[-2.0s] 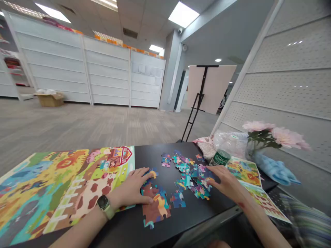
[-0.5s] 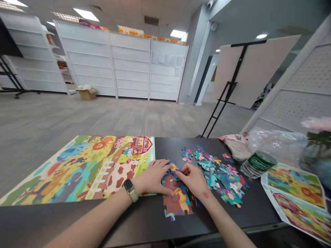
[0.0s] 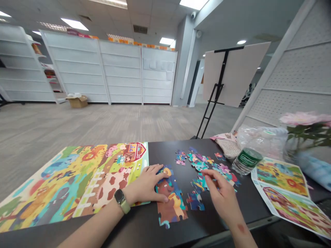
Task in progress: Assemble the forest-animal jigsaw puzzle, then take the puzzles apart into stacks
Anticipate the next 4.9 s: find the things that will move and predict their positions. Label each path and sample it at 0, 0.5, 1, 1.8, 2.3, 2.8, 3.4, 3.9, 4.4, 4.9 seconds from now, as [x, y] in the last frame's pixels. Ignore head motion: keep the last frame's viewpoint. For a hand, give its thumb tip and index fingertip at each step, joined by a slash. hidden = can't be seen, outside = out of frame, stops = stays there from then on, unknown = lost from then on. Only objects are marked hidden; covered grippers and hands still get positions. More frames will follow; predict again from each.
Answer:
dark blue puzzle piece: [195, 200] [197, 211] [196, 212] [200, 208] stops
left hand: [167, 204]/[170, 176] [172, 201]/[176, 186] [174, 201]/[181, 180] [170, 192]/[176, 185] [171, 193]/[177, 188] stops
right hand: [204, 175]/[198, 174] [205, 237]/[197, 221] [205, 238]/[197, 224] [213, 231]/[206, 214] [229, 200]/[228, 189] [216, 186]/[215, 180] [178, 161]/[178, 151] [190, 150]/[185, 151] [189, 155]/[185, 156] [190, 156]/[188, 156]

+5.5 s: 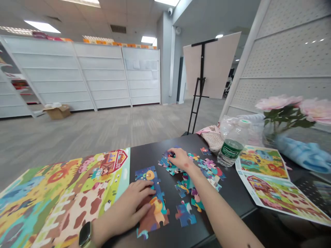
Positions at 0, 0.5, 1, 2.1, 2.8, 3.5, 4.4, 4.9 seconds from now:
purple puzzle piece: [171, 154] [149, 170] [131, 190] [136, 188] [137, 188] hidden hidden hidden
red and teal puzzle piece: hidden hidden hidden hidden [229, 182] [172, 212] [145, 220] [145, 228]
left hand: [149, 206]/[157, 198] [134, 170]/[134, 165] [131, 184]/[130, 182] [141, 190]/[143, 186] [133, 184]/[143, 186] [143, 198]/[148, 191] [146, 221]/[151, 216] [148, 226]/[151, 202]
right hand: [170, 158]/[168, 152] [152, 168]/[152, 163] [153, 188]/[150, 171] [162, 163]/[157, 161] [232, 191]/[229, 182] [172, 215]/[174, 197] [165, 215]/[162, 206] [164, 220]/[158, 214]

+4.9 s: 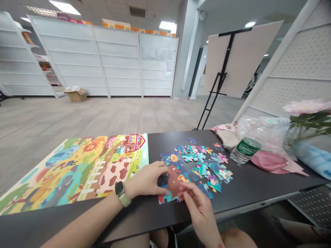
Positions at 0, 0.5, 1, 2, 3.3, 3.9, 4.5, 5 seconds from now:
red patterned puzzle piece: [218, 146] [218, 146] [218, 146] hidden [160, 179] [160, 179] [159, 177] [159, 175]
left hand: [169, 195]/[172, 178] [163, 183]/[167, 166] [167, 200]/[173, 170] [162, 191]/[167, 161] [159, 186]/[170, 182] [162, 189]/[170, 183] [165, 188]/[164, 175] [167, 183]/[165, 176]
right hand: [184, 192]/[179, 187] [173, 204]/[165, 202] [217, 173]/[213, 168] unknown

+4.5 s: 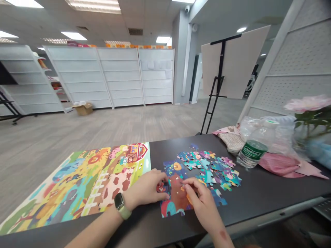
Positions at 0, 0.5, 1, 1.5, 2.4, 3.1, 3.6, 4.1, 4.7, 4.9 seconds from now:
dark blue puzzle piece: [218, 198] [218, 198] [218, 198] [218, 198] [213, 198] [219, 191] [218, 209] [201, 213] stops
left hand: [169, 199]/[167, 185] [169, 194]/[167, 186] [168, 198]/[170, 190] [164, 197]/[169, 190] [172, 209]/[180, 185] stops
right hand: [186, 184]/[182, 186] [186, 184]/[182, 186] [183, 199]/[177, 200] [186, 224]/[176, 216] [212, 201]/[207, 191] [209, 187]/[211, 184] [223, 225]/[219, 209] [201, 218]/[203, 218] [202, 227]/[205, 219] [198, 226]/[203, 214]

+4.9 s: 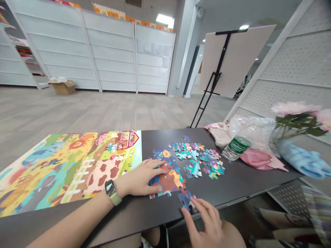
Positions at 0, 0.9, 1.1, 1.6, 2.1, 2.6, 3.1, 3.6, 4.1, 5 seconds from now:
dark blue puzzle piece: [186, 199] [182, 195] [181, 195] [197, 192] [191, 190] [192, 187] [195, 184] [192, 178] [188, 183] [180, 174]
left hand: [163, 193]/[170, 172] [162, 192]/[169, 172] [162, 192]/[169, 172] [163, 192]/[170, 172] [163, 193]/[169, 172] [163, 193]/[169, 172] [162, 193]/[169, 173] [157, 198]/[168, 178] stops
right hand: [185, 209]/[190, 199] [183, 204]/[181, 197] [182, 203]/[179, 191] [191, 196]/[190, 186] [192, 196]/[187, 188] [201, 194]/[194, 186] [199, 191]/[197, 186] [193, 186]/[189, 178] [194, 189]/[189, 187] [190, 179]/[182, 176]

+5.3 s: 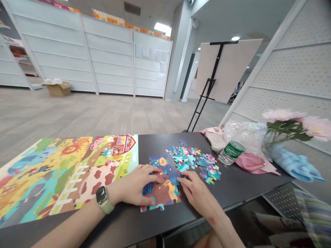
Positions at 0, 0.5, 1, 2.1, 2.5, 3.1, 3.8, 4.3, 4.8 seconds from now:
turquoise puzzle piece: [183, 167] [184, 168] [194, 185] [192, 184] [188, 182] [188, 181] [196, 182] hidden hidden
left hand: [154, 207]/[165, 185] [153, 206]/[165, 186] [154, 207]/[165, 185] [154, 210]/[164, 187] [153, 209]/[164, 186] [152, 207]/[165, 186] [152, 208]/[164, 187] [152, 215]/[162, 189] [153, 215]/[161, 189]
right hand: [186, 183]/[176, 181] [195, 181]/[183, 168] [197, 191]/[195, 181] [194, 190]/[195, 181] [190, 188]/[190, 184] [193, 191]/[189, 185] [197, 189]/[195, 188] [187, 171]/[184, 169] [195, 165]/[187, 163]

